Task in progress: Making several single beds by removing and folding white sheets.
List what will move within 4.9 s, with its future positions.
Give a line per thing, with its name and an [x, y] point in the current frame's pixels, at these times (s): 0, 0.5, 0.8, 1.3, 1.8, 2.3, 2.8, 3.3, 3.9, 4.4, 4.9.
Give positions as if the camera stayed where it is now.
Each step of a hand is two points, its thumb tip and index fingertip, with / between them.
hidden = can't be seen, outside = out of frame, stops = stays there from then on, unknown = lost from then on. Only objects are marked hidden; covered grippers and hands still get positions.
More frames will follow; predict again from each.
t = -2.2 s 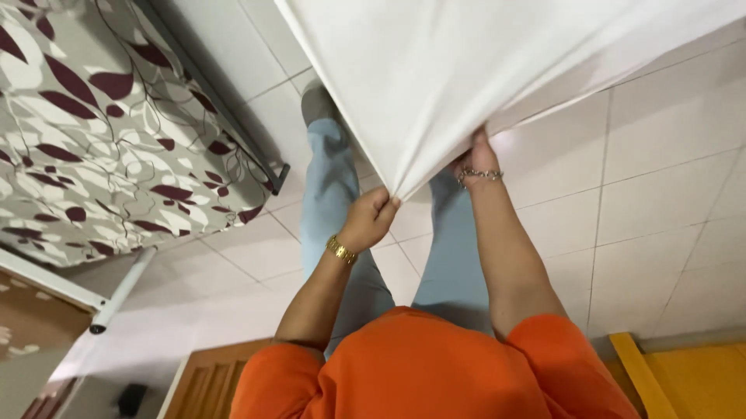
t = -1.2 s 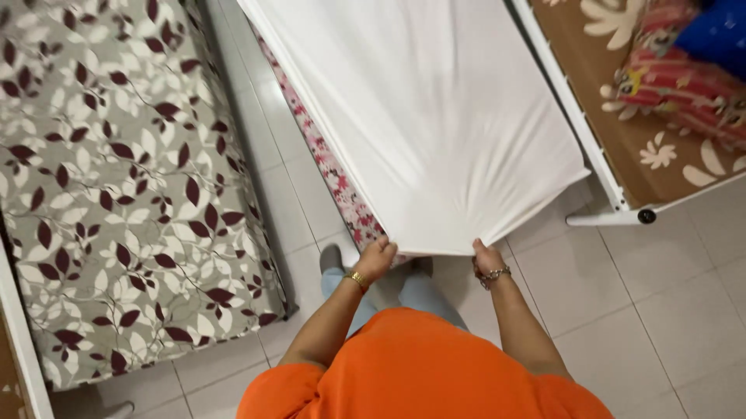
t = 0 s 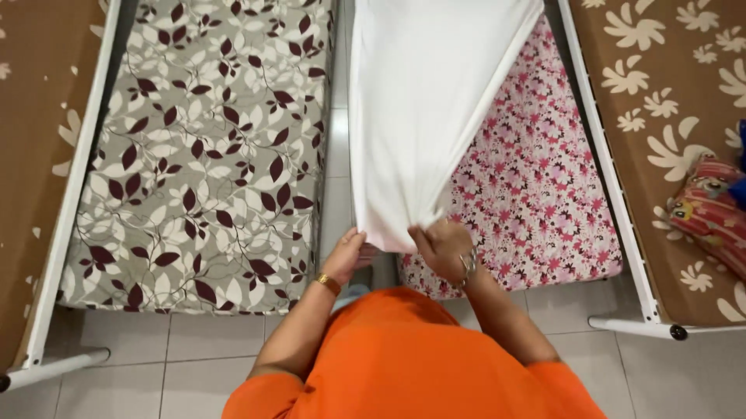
white bed sheet: [422, 99] [460, 138] [447, 137] [419, 59] [356, 47] [383, 5] outside outside outside outside outside
left hand: [364, 233]/[371, 230] [432, 228]/[469, 235] [435, 258]/[444, 265] [337, 95]/[354, 99] [317, 170]/[334, 182] [346, 166]/[347, 175] [353, 48]/[374, 67] outside outside outside outside
right hand: [412, 231]/[425, 243] [450, 284]/[459, 296] [430, 294]/[439, 301] [397, 249]/[404, 248] [386, 200]/[394, 183] [359, 145]/[346, 112] [412, 73]/[411, 64] [454, 70]/[467, 52] outside outside outside

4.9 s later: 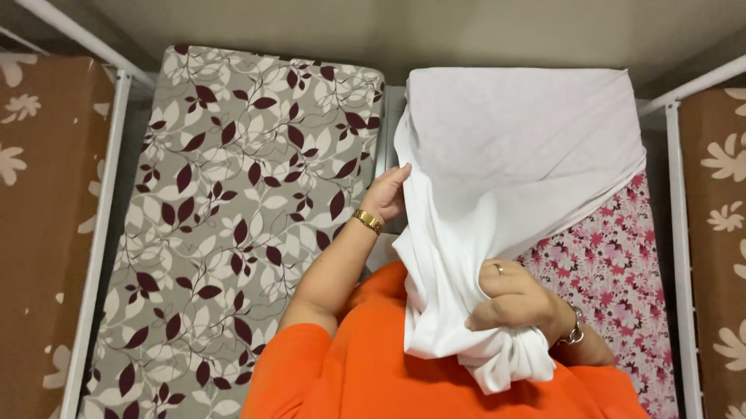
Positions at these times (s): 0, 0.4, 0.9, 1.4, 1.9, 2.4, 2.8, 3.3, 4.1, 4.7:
white bed sheet: [495, 192] [533, 125] [590, 76] [636, 107] [561, 197] [546, 201] [566, 97] [546, 127] [551, 132] [607, 96]
left hand: [408, 166]/[419, 169] [472, 82]/[497, 70] [535, 112]/[539, 115] [539, 63]/[561, 66] [540, 156]/[613, 128] [557, 88]/[566, 88] [516, 157]/[534, 146] [493, 216]/[512, 213] [534, 154]/[531, 160] [644, 135]/[651, 139]
right hand: [474, 340]/[471, 324] [528, 235]/[537, 211] [568, 163]/[590, 149] [529, 132]/[557, 114] [530, 185]/[556, 179] [530, 243]/[555, 240] [571, 271]/[587, 268] [508, 199]/[507, 196] [508, 168]/[509, 163] [477, 151]/[491, 153]

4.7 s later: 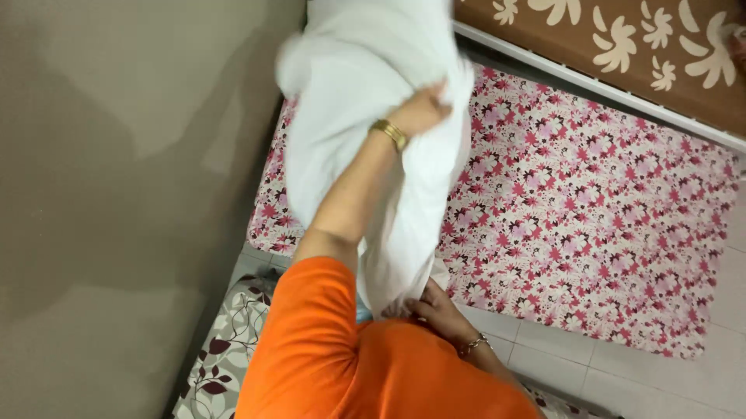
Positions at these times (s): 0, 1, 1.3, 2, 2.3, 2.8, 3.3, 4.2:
white bed sheet: [385, 134] [354, 185] [369, 178] [435, 221] [454, 263] [533, 312] [641, 373] [549, 278]
left hand: [436, 111]/[438, 99] [400, 291]/[407, 275] [340, 174]/[360, 193] [446, 235]/[457, 233] [392, 221]/[395, 191] [508, 287]/[514, 253] [631, 405]/[676, 364] [523, 207]/[533, 195]
right hand: [409, 301]/[407, 275] [375, 196]/[368, 186] [393, 235]/[390, 217] [418, 267]/[413, 253] [528, 284]/[497, 259] [605, 357]/[575, 315] [564, 361]/[575, 316] [568, 384]/[547, 347]

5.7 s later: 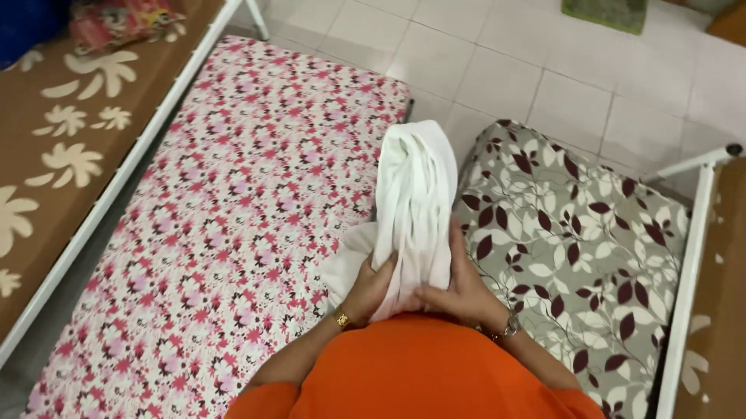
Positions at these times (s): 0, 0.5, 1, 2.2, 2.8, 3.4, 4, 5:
white bed sheet: [406, 221] [481, 186] [488, 60] outside outside outside outside outside
left hand: [395, 255]/[404, 244] [463, 213]/[470, 204] [467, 95]/[474, 87] outside outside outside outside outside
right hand: [419, 288]/[456, 215] [469, 246]/[515, 203] [473, 113]/[519, 67] outside outside outside outside outside

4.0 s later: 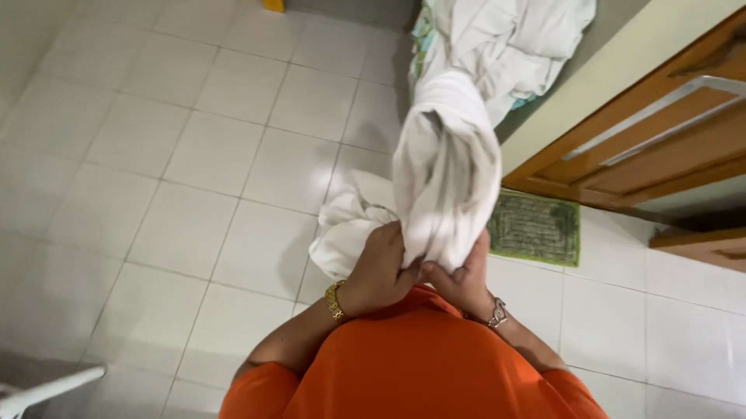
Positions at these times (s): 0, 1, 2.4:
white bed sheet: [434, 180] outside outside
left hand: [421, 265]/[424, 231] [475, 97]/[486, 44] [505, 40]/[511, 10]
right hand: [427, 266]/[467, 219] outside outside

